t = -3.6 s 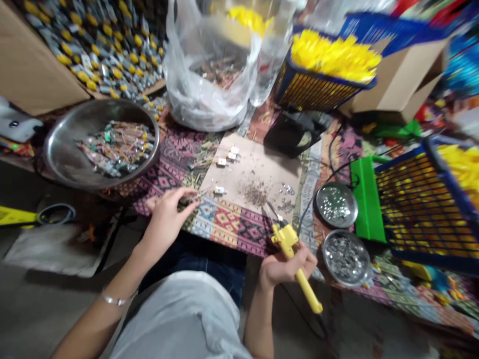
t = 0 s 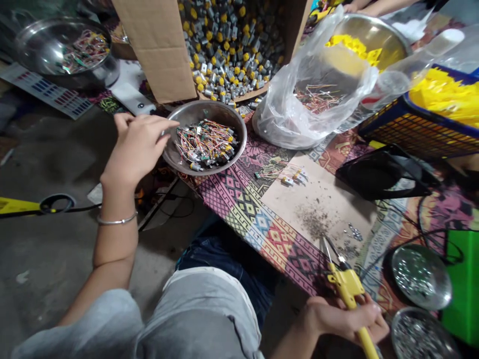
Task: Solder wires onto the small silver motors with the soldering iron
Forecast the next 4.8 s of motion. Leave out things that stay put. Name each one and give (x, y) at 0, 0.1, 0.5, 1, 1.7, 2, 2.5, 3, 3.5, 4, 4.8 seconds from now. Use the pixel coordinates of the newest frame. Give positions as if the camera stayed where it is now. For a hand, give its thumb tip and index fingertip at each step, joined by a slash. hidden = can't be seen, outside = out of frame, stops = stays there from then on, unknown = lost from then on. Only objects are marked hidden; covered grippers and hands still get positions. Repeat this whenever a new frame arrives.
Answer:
yellow soldering iron: hidden hidden (354, 290) (387, 307) (429, 332) (431, 332) (427, 330) (424, 327) (421, 326) (421, 327) outside
small silver motor with wires: (287, 182) (287, 182) (286, 181) (266, 170) hidden hidden hidden hidden hidden (310, 226) (310, 226)
left hand: (176, 133)/(183, 130) (198, 145)/(206, 138) (284, 185)/(288, 177) (271, 170)/(263, 164) (345, 223)/(347, 223) (353, 222)/(351, 224) (323, 229)/(322, 233) (339, 243)/(342, 249) (342, 249)/(345, 249) (338, 247)/(342, 251) (337, 245)/(343, 249)

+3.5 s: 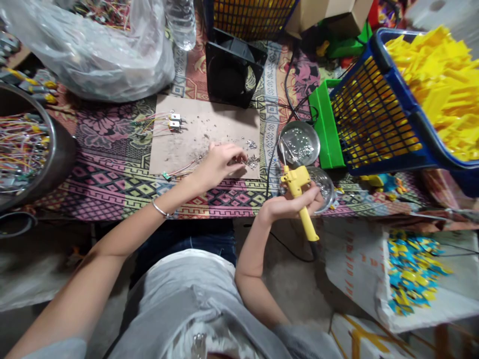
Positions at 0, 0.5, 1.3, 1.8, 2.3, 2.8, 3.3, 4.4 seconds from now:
yellow soldering iron: (296, 182) (298, 182) (328, 220) (293, 232) (292, 226) (291, 229) (298, 235) (268, 195)
left hand: (243, 166)/(244, 164) (241, 166)/(245, 167) (240, 165)/(245, 165) (241, 164)/(245, 162) (239, 164)/(245, 166) (239, 166)/(245, 167) (241, 166)/(244, 167) (227, 166)/(229, 170)
right hand: (318, 190)/(309, 188) (320, 191)/(310, 189) (341, 242)/(337, 227) (307, 245)/(300, 244) (305, 237)/(297, 236) (303, 239)/(297, 241) (312, 243)/(305, 249) (283, 203)/(276, 205)

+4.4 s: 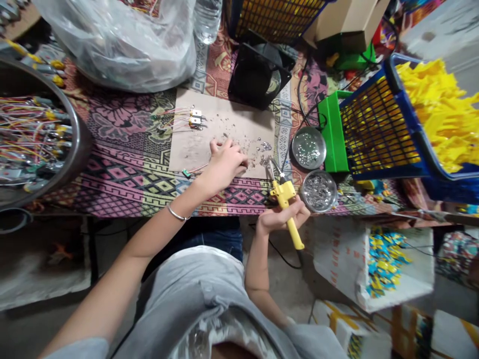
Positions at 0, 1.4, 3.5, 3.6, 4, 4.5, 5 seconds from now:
small silver motor with wires: hidden hidden hidden (222, 166) (220, 163) (222, 158) (218, 140)

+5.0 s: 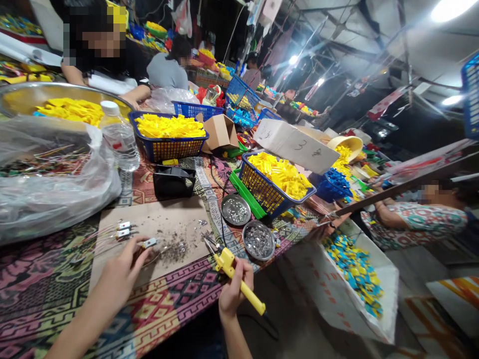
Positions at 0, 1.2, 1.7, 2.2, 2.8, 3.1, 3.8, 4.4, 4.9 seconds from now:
yellow soldering iron: (226, 262) (227, 263) (228, 264) (223, 262) (223, 270) (221, 270) (218, 274) (217, 275) (212, 275)
left hand: (149, 249)/(149, 243) (136, 262)/(137, 257) (126, 260)/(131, 257) (163, 257)/(168, 257) (173, 253)/(175, 260) (173, 249)/(175, 257) (174, 249)/(178, 259) stops
right hand: (241, 263)/(234, 266) (242, 263)/(239, 269) (242, 264)/(240, 271) (233, 259)/(238, 272) (233, 266)/(236, 278) (232, 268)/(235, 280) (227, 276)/(232, 280) (228, 277)/(229, 283) (220, 279)/(222, 281)

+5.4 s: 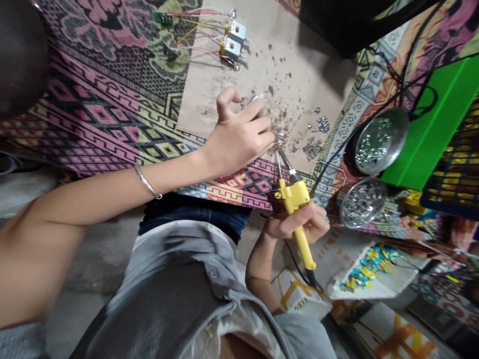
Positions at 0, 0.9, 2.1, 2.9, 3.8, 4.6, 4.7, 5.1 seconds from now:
yellow soldering iron: (295, 196) (303, 203) (302, 205) (302, 204) (302, 203) stops
small silver motor with wires: (257, 100) (260, 98) (254, 106) (254, 106) (255, 110) (252, 108) (250, 108) (249, 107)
left hand: (274, 133)/(265, 148) (274, 135)/(277, 137) (253, 134)/(252, 134) (250, 134)/(255, 133) (231, 143)/(221, 114) (229, 123)/(229, 117) (226, 124)/(230, 117) (226, 120)/(231, 122)
right hand: (306, 213)/(300, 216) (320, 221)/(309, 220) (318, 222)/(307, 221) (318, 221)/(308, 219) (320, 220)/(309, 219) (317, 218)/(306, 218) stops

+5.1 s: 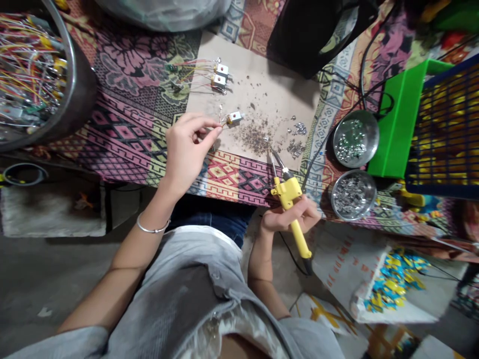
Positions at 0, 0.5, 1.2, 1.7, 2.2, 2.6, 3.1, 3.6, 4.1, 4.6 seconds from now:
yellow soldering iron: (288, 192) (289, 193) (290, 192) (289, 183) (291, 183) (293, 184) (292, 184) (288, 181) (285, 180) (291, 185)
small silver motor with wires: (234, 118) (235, 120) (236, 117) (242, 114) (248, 110) (252, 108) stops
left hand: (218, 130)/(223, 130) (215, 138)/(225, 129) (225, 136)/(228, 133) (249, 128)/(255, 138) (252, 127)/(255, 139) (259, 127)/(257, 138) stops
right hand: (305, 203)/(295, 208) (305, 203)/(297, 208) (308, 201)/(299, 204) (311, 194)/(299, 202) (309, 193)/(299, 204) (311, 194)/(300, 204) (309, 192)/(301, 203) (303, 189)/(297, 201) (300, 186)/(293, 200) (310, 194)/(300, 206)

